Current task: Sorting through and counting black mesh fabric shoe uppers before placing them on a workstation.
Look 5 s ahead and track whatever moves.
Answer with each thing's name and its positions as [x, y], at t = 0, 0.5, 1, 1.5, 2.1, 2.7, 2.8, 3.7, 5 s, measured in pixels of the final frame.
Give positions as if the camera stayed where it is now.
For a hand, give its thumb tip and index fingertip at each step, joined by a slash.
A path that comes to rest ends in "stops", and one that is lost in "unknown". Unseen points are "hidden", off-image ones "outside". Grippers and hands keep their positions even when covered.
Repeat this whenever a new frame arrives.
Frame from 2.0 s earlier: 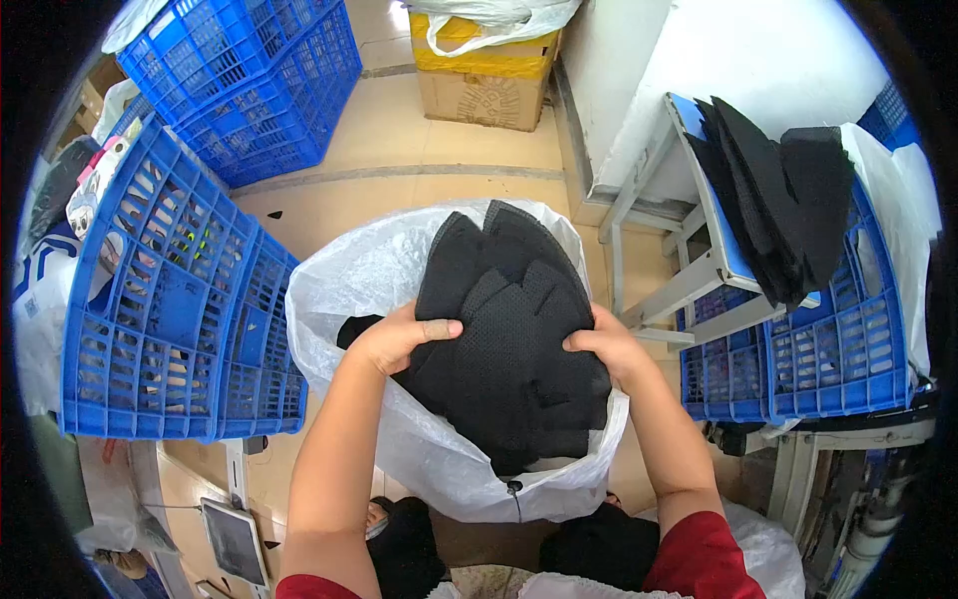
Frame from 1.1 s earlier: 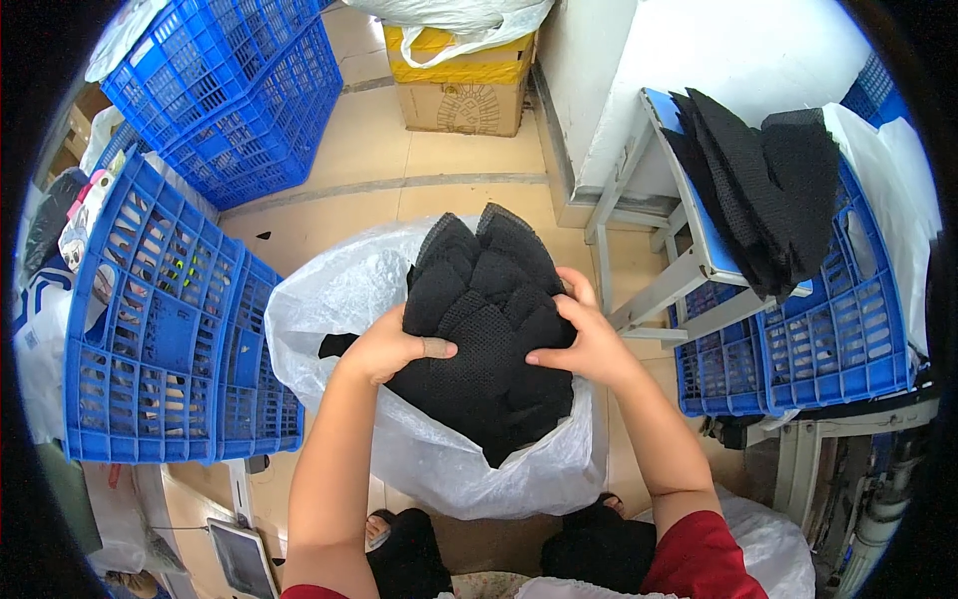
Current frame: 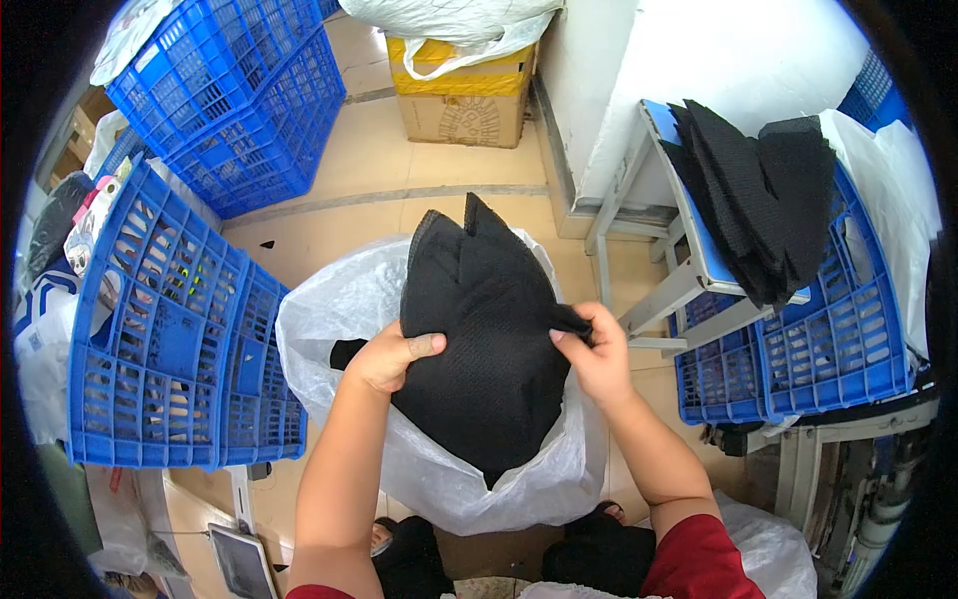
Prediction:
stack of black mesh shoe uppers: [479, 337] [457, 283] [483, 310] [487, 311] [506, 337] [431, 264] [448, 258] [418, 179] [478, 265]
left hand: [447, 345]/[449, 310] [444, 302]/[432, 271] [453, 314]/[446, 282] [450, 311]/[440, 284] [469, 348]/[471, 308] [402, 282]/[386, 247] [418, 282]/[400, 246] [510, 322]/[432, 203] [454, 296]/[424, 245]
right hand: [555, 338]/[560, 319] [656, 346]/[660, 307] [558, 326]/[566, 308] [562, 327]/[563, 309] [573, 312]/[574, 295] [640, 292]/[650, 263] [628, 290]/[637, 258] [465, 212]/[470, 176] [531, 293]/[554, 231]

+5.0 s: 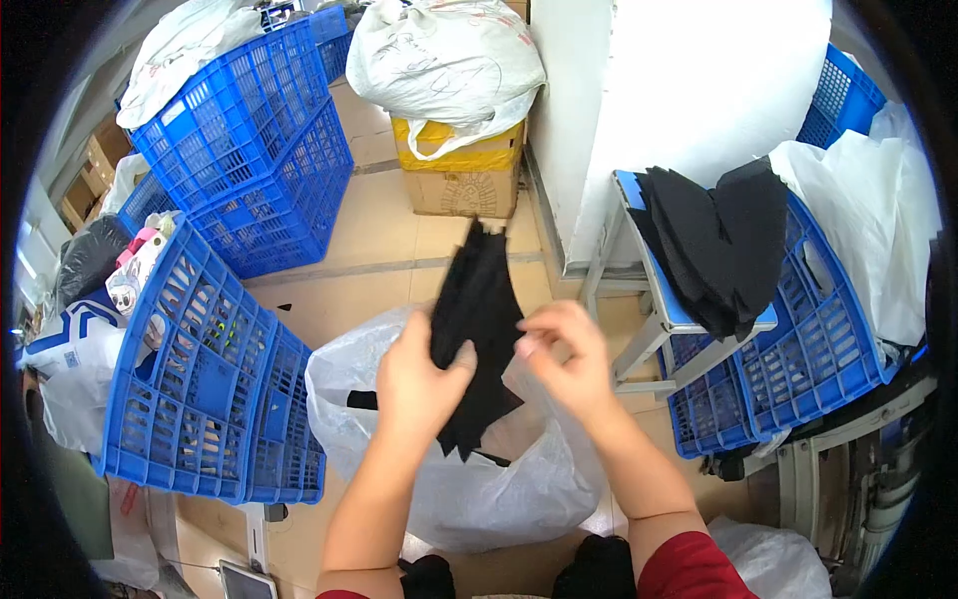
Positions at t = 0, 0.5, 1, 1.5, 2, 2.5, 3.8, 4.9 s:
stack of black mesh shoe uppers: [477, 329] [505, 321] [491, 323] [491, 318] [488, 318] [489, 313] [477, 313] [536, 150]
left hand: [460, 353]/[436, 315] [495, 355]/[476, 316] [467, 350]/[459, 310] [462, 346]/[458, 310] [475, 352]/[465, 315] [490, 353]/[478, 323] [481, 345]/[469, 316] [518, 48]/[531, 33]
right hand: [519, 349]/[534, 300] [506, 348]/[521, 307] [496, 351]/[511, 308] [504, 343]/[518, 304] [505, 344]/[517, 304] [505, 347]/[524, 302] [514, 338]/[503, 324] [524, 349]/[515, 332]

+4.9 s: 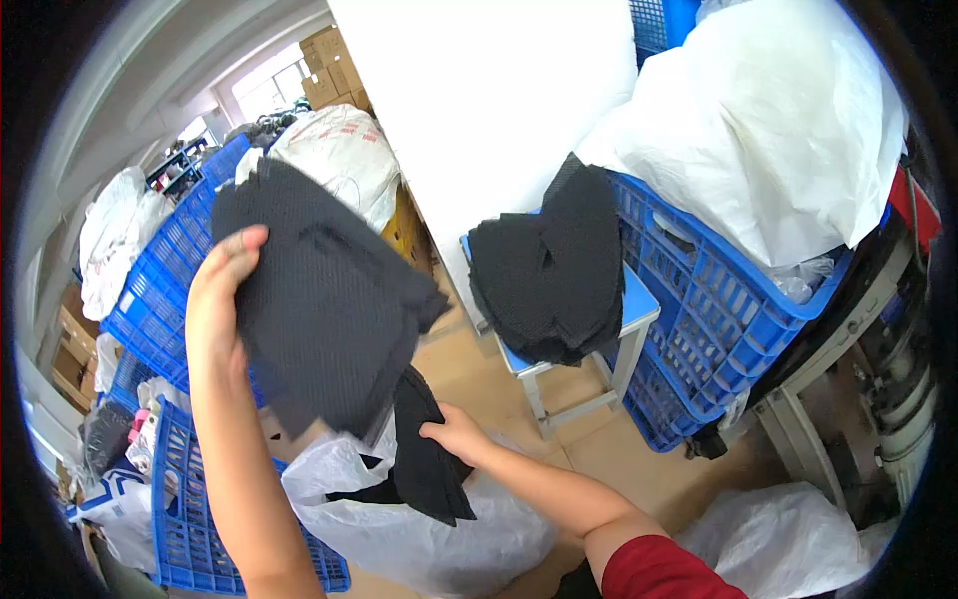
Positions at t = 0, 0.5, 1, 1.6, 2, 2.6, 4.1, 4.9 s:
stack of black mesh shoe uppers: [322, 299] [538, 220] [554, 231] [560, 242] stops
thin stack of black mesh shoe uppers: [427, 452] [411, 407] [416, 442] [429, 420] [371, 449] [367, 496] [278, 502] [302, 487]
left hand: [254, 258]/[260, 235] [510, 220]/[505, 226] [584, 248]/[548, 254] [348, 383]/[367, 401] [339, 453]/[380, 466] [310, 477]/[351, 466] [254, 508]/[262, 490] [270, 489]/[278, 473]
right hand: [423, 427]/[416, 415] [419, 408]/[412, 400] [415, 431]/[407, 414] [432, 420]/[419, 402] [407, 462]/[386, 447] [415, 477]/[386, 493] [414, 513]/[405, 485] outside

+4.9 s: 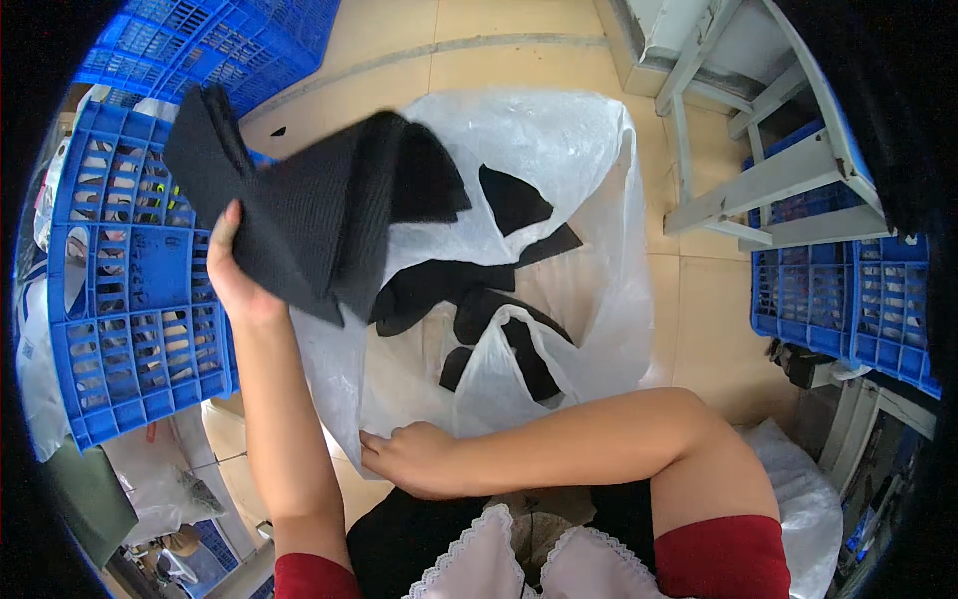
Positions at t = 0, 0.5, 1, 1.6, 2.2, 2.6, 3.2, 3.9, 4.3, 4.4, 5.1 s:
thin stack of black mesh shoe uppers: [299, 202] [297, 160] [322, 186] [612, 279] [682, 335] [668, 287] stops
large white plastic bag: [486, 277] [465, 283] [485, 274] [498, 225] [456, 264] [437, 273] [409, 225] [398, 239] [368, 242] [366, 246] [362, 233]
loose bunch of black mesh shoe uppers: [457, 270] [457, 270] [457, 270] [457, 270] [457, 270] [457, 270] [457, 270] [379, 237] [383, 264] [388, 273] [431, 260]
left hand: [236, 209]/[260, 175] [248, 156]/[262, 136] [246, 185]/[266, 162] [616, 354]/[601, 301] [542, 354]/[530, 341] [453, 284]/[443, 276] [326, 143]/[324, 123] [332, 366]/[332, 363] [282, 356]/[280, 361] [290, 361]/[289, 366] [318, 384]/[308, 380]
right hand: [407, 466]/[372, 442] [414, 391]/[414, 372] [446, 384]/[442, 329] [699, 346]/[638, 268] [692, 362]/[699, 346] [602, 332]/[597, 308] [428, 115]/[437, 89] [374, 182]/[372, 154] [378, 222]/[373, 195] [392, 230]/[385, 203] [369, 299]/[347, 273]

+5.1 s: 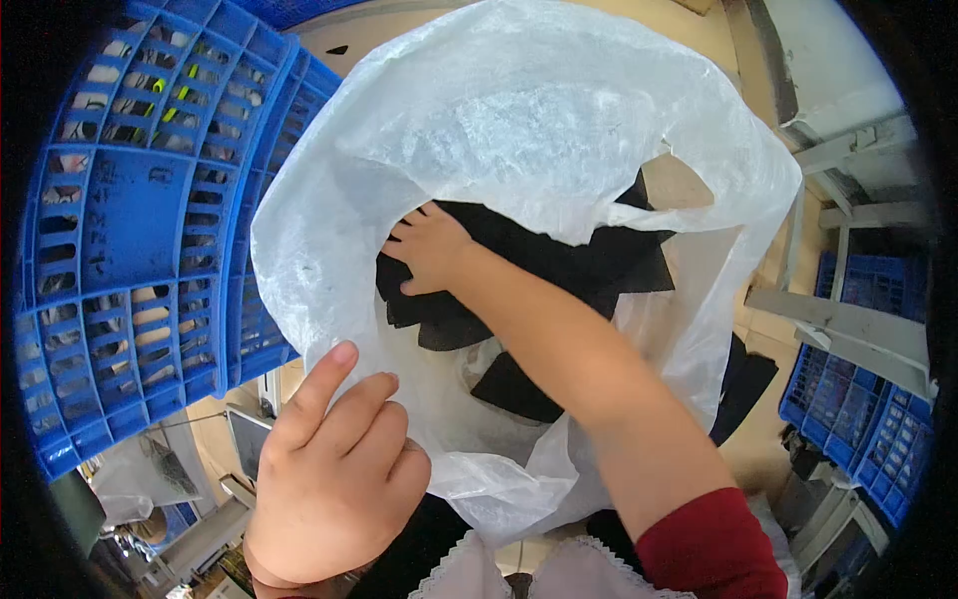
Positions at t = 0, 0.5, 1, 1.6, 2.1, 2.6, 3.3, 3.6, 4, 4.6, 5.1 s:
large white plastic bag: [516, 262] [468, 273] [490, 274] [499, 268] [498, 283] [559, 284] [550, 231] [586, 263] [624, 266] [608, 283] [608, 283]
loose bunch of black mesh shoe uppers: [509, 267] [499, 276] [525, 278] [552, 277] [558, 271] [511, 305] [717, 356] [742, 373] [731, 404] [684, 417] [668, 398]
left hand: [390, 469]/[378, 468] [371, 448]/[358, 453] [400, 488]/[397, 481] [392, 487]/[389, 478] [390, 498]/[382, 487] [376, 419]/[371, 421] [431, 304]/[419, 237] [553, 373]/[549, 306] [635, 347]/[637, 342] [603, 411]/[598, 344] [590, 437]/[600, 344]
right hand: [413, 289]/[391, 249] [541, 332]/[555, 303] [502, 322]/[492, 307] [487, 278]/[462, 248] [504, 256]/[499, 230] [563, 266]/[554, 220] [770, 385]/[758, 328] [778, 390]/[764, 335] [753, 366]/[723, 326] [700, 371]/[729, 314] [736, 331]/[721, 310]

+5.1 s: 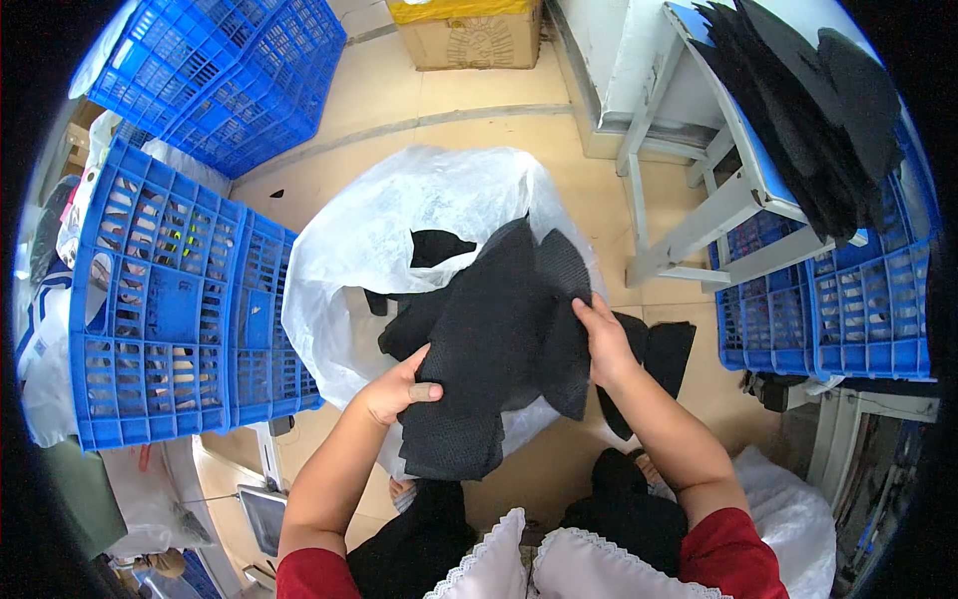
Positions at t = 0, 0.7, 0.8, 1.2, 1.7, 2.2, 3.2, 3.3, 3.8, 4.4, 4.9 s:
loose bunch of black mesh shoe uppers: [482, 352] [426, 337] [423, 336] [414, 326] [414, 327] [422, 326] [435, 332] [433, 335] [479, 339] [503, 319] [515, 317]
single black mesh shoe upper: [564, 322] [592, 277] [595, 273] [603, 275] [668, 247] [675, 264] [662, 360] [655, 353] stops
left hand: [444, 397]/[458, 344] [365, 381]/[395, 337] [361, 380]/[393, 338] [351, 379]/[385, 334] [351, 383]/[385, 335] [364, 378]/[394, 333] [383, 380]/[412, 334] [383, 381]/[413, 338] [406, 388]/[443, 343] [469, 351]/[466, 290] [489, 309]/[484, 288]
right hand: [577, 299]/[565, 290] [639, 278]/[634, 259] [642, 279]/[638, 258] [654, 296]/[653, 258] [689, 275]/[691, 254] [694, 292]/[692, 268] [640, 400]/[628, 400] [636, 400]/[619, 400] [559, 357]/[572, 303] [550, 348]/[547, 321] [548, 335]/[550, 310]

